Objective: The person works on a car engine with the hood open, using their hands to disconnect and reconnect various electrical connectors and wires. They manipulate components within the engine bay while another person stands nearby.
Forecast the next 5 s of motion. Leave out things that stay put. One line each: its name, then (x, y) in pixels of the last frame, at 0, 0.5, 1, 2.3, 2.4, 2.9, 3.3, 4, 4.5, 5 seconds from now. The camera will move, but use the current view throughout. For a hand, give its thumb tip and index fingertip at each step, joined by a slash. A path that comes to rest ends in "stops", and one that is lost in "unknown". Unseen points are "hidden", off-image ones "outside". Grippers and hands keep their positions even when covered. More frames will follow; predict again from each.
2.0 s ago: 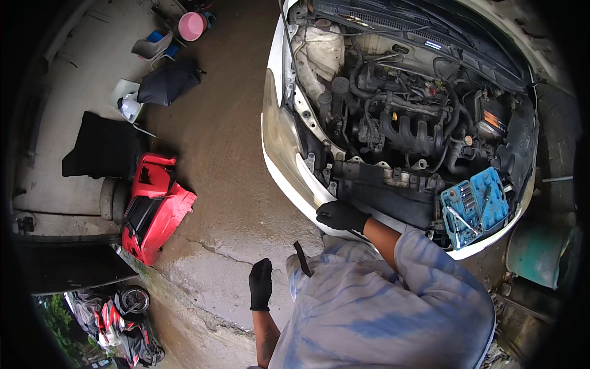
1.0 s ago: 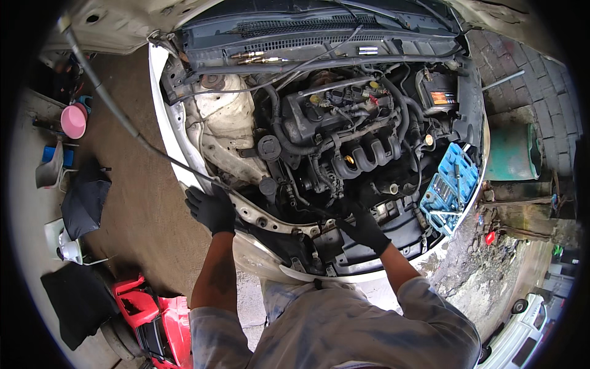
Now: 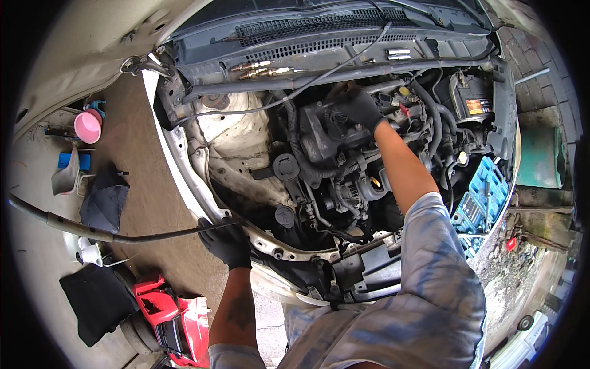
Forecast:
ignition coil with yellow top: (339, 96) (393, 131) (404, 171) (381, 177) stops
black ignition coil: (360, 105) (360, 105) (360, 105) (360, 105) (360, 105) (358, 104) (362, 105) (349, 98) (333, 105) (337, 112)
right hand: (334, 103)/(336, 96) (409, 134)/(400, 117) (414, 180)/(393, 167) (378, 155)/(374, 139) (375, 140)/(374, 124) (356, 110)/(355, 95) (357, 109)/(357, 99) (354, 108)/(355, 91) (341, 112)/(331, 97) (368, 149)/(364, 138)

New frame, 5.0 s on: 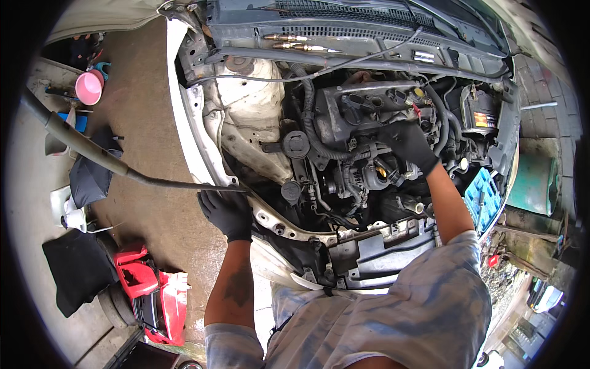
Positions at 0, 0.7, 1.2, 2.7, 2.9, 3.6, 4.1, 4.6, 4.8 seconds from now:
ignition coil with yellow top: (388, 167) (396, 172) (389, 158) (402, 100) (392, 92) (389, 96) stops
left hand: (233, 188)/(208, 184) (235, 187)/(209, 182) (233, 185)/(208, 182) (233, 188)/(207, 184) (234, 187)/(208, 183) (235, 186)/(209, 182) (227, 185)/(202, 182) (221, 180)/(213, 176) (223, 182)/(203, 180)
right hand: (383, 140)/(381, 129) (407, 185)/(395, 158) (392, 170)/(380, 158) (408, 92)/(399, 93) (393, 85)/(387, 87) (379, 94)/(383, 92) (397, 198)/(401, 196) (385, 231)/(401, 215) (384, 225)/(392, 216)

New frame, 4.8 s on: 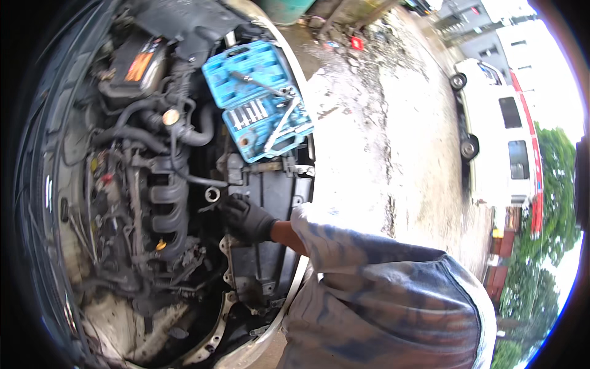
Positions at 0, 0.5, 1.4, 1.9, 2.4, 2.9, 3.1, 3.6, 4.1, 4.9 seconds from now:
left hand: outside (140, 293)/(124, 289) (111, 235)/(100, 221) (106, 234)/(97, 220) (107, 234)/(101, 235) (117, 230)/(100, 220) (112, 235)/(99, 221) (109, 230)/(92, 220) (164, 286)/(150, 292) (123, 294)/(131, 296)
right hand: (227, 233)/(219, 220) (225, 234)/(216, 218) (225, 235)/(217, 216) (224, 236)/(217, 220) (236, 230)/(226, 219) (240, 226)/(229, 216) (239, 225)/(228, 217) (240, 223)/(229, 214) (240, 222)/(230, 214) (210, 229)/(197, 225)

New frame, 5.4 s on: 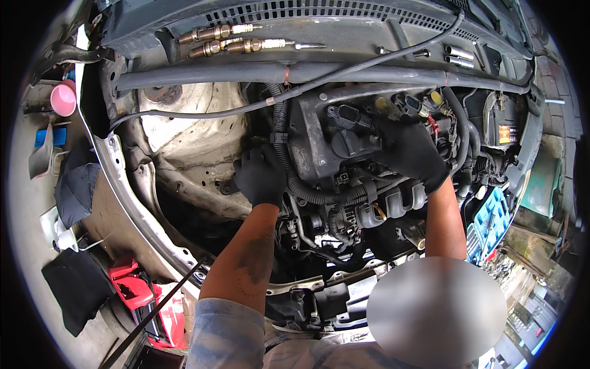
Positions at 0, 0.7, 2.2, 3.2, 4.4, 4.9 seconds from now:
right hand: (380, 152)/(374, 117) (398, 124)/(396, 115) (382, 148)/(385, 118) (402, 131)/(402, 125) (382, 161)/(381, 118) (395, 152)/(387, 134)

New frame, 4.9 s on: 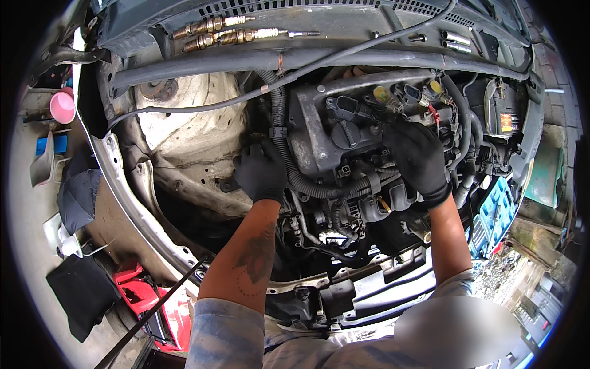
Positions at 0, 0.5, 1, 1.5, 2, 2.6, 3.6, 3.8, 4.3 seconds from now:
right hand: (396, 143)/(387, 125) (411, 132)/(405, 123) (393, 153)/(391, 125) (394, 142)/(388, 124) (404, 150)/(402, 138) (412, 108)/(407, 92) (394, 143)/(393, 126) (410, 152)/(409, 137) (386, 147)/(402, 132)

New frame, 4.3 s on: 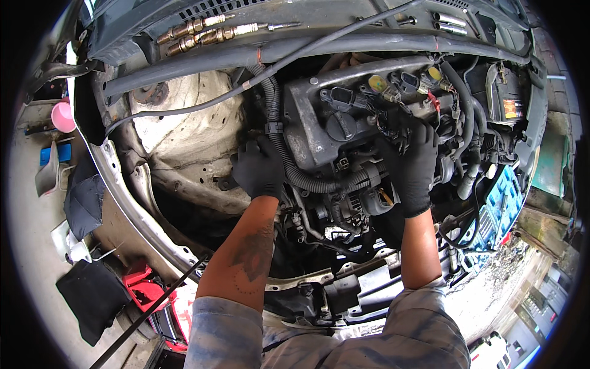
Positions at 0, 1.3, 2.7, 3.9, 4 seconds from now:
right hand: (385, 137)/(400, 122) (428, 125)/(425, 113) (395, 134)/(407, 109) (436, 170)/(445, 131) (444, 160)/(455, 123)

